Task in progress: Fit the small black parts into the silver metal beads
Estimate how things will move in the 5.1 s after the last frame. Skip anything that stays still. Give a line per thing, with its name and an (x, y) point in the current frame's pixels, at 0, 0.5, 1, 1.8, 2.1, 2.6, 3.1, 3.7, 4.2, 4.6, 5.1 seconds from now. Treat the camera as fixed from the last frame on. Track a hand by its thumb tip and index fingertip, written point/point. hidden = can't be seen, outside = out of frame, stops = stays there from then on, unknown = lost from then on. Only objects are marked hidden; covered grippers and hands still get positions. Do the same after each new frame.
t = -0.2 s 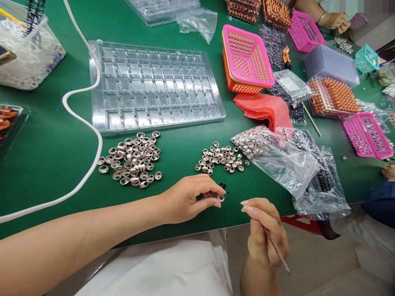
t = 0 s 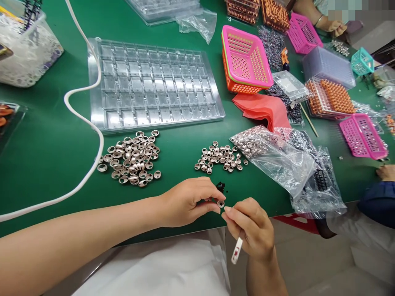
metal tweezers: (238, 245) (227, 251) (227, 259) (227, 260) (226, 259) (226, 249) (276, 212) (267, 204) (264, 201) (261, 198) (257, 200)
silver metal bead: (220, 204) (220, 214) (220, 219) (221, 221) (220, 220) (221, 216) (223, 213) (171, 176) (169, 176) (167, 176) (165, 176)
silver metal bead: (197, 166) (197, 166) (197, 166) (197, 166) (197, 166) (197, 166) (197, 166) (197, 166) (197, 166) (197, 168) (213, 185)
left hand: (222, 209)/(226, 207) (223, 217)/(227, 218) (221, 220)/(226, 224) (222, 221)/(229, 224) (221, 221)/(228, 225) (220, 218)/(227, 221) (224, 219)/(227, 213) (170, 177)/(174, 174) (198, 172)/(195, 164) (196, 172)/(197, 169) (210, 187)/(216, 185)
right hand: (228, 215)/(225, 211) (230, 228)/(220, 221) (233, 236)/(218, 225) (235, 240)/(221, 227) (235, 242)/(219, 228) (228, 223)/(219, 224) (275, 207)/(259, 202) (271, 203)/(254, 195) (257, 198)/(251, 191) (251, 195)/(250, 190) (241, 197)/(244, 191)

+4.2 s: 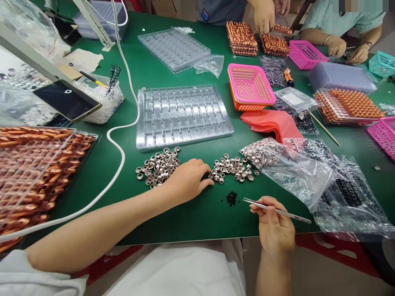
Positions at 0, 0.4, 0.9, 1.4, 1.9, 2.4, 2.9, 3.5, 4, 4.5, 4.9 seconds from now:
metal tweezers: (277, 210) (274, 208) (270, 210) (261, 209) (258, 214) (255, 210) (253, 206) (257, 202) (268, 209) (257, 213) (255, 215)
silver metal bead: (210, 176) (211, 178) (225, 193) stops
left hand: (211, 181)/(209, 175) (210, 181)/(210, 178) (222, 196)/(228, 193) (222, 193)/(226, 193) (222, 193)/(225, 193) (223, 194)/(226, 192) (222, 195)/(226, 193) (222, 195)/(226, 194) (222, 194)/(226, 192) (222, 195)/(230, 193) (223, 196)/(230, 193)
right hand: (269, 207)/(263, 201) (263, 205)/(262, 200) (253, 206)/(256, 201) (245, 204)/(245, 199) (241, 205)/(240, 199) (241, 204)/(235, 199) (241, 201)/(234, 199) (242, 199)/(239, 195) (250, 203)/(253, 199) (240, 207)/(241, 203) (239, 207)/(239, 203)

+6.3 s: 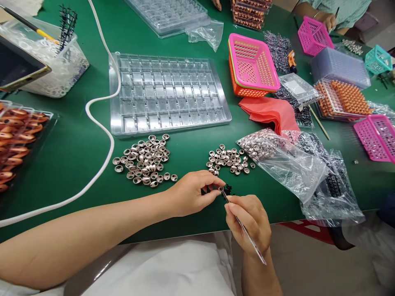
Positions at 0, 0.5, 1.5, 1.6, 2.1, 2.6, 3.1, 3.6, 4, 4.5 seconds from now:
metal tweezers: (245, 230) (276, 234) (233, 246) (232, 248) (233, 252) (236, 250) (243, 245) (243, 240) (235, 241) (232, 239)
silver metal bead: (221, 188) (223, 192) (226, 212) (226, 213) (227, 215) (227, 212) (227, 207) (226, 204) (227, 209) (227, 209)
left hand: (219, 191)/(225, 187) (222, 193)/(228, 190) (224, 210)/(233, 216) (224, 211)/(233, 216) (224, 213)/(232, 219) (224, 210)/(233, 214) (226, 208)/(232, 209) (225, 206)/(232, 204) (224, 210)/(233, 209) (224, 210)/(232, 213)
right hand: (230, 207)/(228, 207) (256, 213)/(250, 212) (236, 227)/(226, 219) (237, 228)/(225, 221) (240, 233)/(224, 222) (239, 230)/(227, 219) (236, 216)/(234, 210) (235, 217)/(230, 212) (234, 220)/(226, 214) (232, 220)/(225, 214)

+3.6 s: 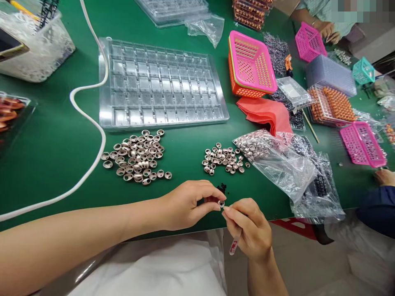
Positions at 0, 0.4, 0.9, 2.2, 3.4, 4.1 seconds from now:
metal tweezers: (236, 238) (229, 239) (226, 237) (242, 236) (262, 234) (258, 231)
left hand: (220, 205)/(227, 203) (219, 209)/(227, 208) (219, 209)/(227, 212) (219, 207)/(227, 207) (219, 203)/(227, 201) (219, 203)/(227, 200)
right hand: (229, 216)/(225, 211) (229, 219)/(221, 213) (226, 219)/(219, 213) (234, 217)/(231, 211) (237, 217)/(240, 214) (234, 215)/(237, 211)

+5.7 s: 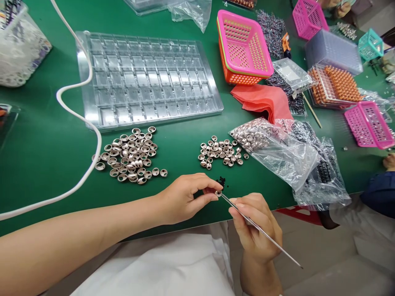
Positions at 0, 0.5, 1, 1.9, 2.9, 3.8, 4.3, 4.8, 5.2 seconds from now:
metal tweezers: (260, 230) (258, 228) (278, 216) (271, 212) (254, 215) (249, 225) (241, 222) stops
silver metal bead: (218, 193) (218, 194) (218, 194) (215, 190) (215, 191) (214, 200) (212, 201) stops
left hand: (217, 195)/(224, 191) (216, 195)/(223, 192) (217, 194)/(224, 192) (213, 193)/(219, 189) (214, 194)/(218, 190) (212, 202)/(218, 200) (210, 200)/(215, 199) stops
right hand: (234, 210)/(238, 209) (233, 209)/(235, 208) (250, 210)/(292, 193) (259, 208)/(251, 196) (235, 205)/(236, 202) (232, 212)/(231, 209) (226, 211)/(227, 209) (225, 211)/(226, 208) (225, 209)/(225, 205)

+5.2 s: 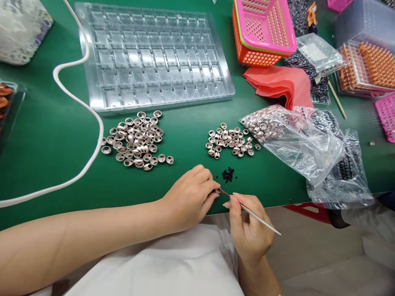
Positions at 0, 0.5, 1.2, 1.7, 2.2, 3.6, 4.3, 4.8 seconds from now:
metal tweezers: (251, 213) (248, 212) (252, 212) (252, 209) (253, 204) (266, 210) (259, 215) (251, 213)
right hand: (233, 201)/(233, 197) (231, 199)/(231, 195) (234, 201)/(235, 197) (234, 200)/(234, 195) (235, 196)/(232, 194) (253, 203)/(251, 201) (238, 207)/(239, 203) (231, 205)/(231, 200)

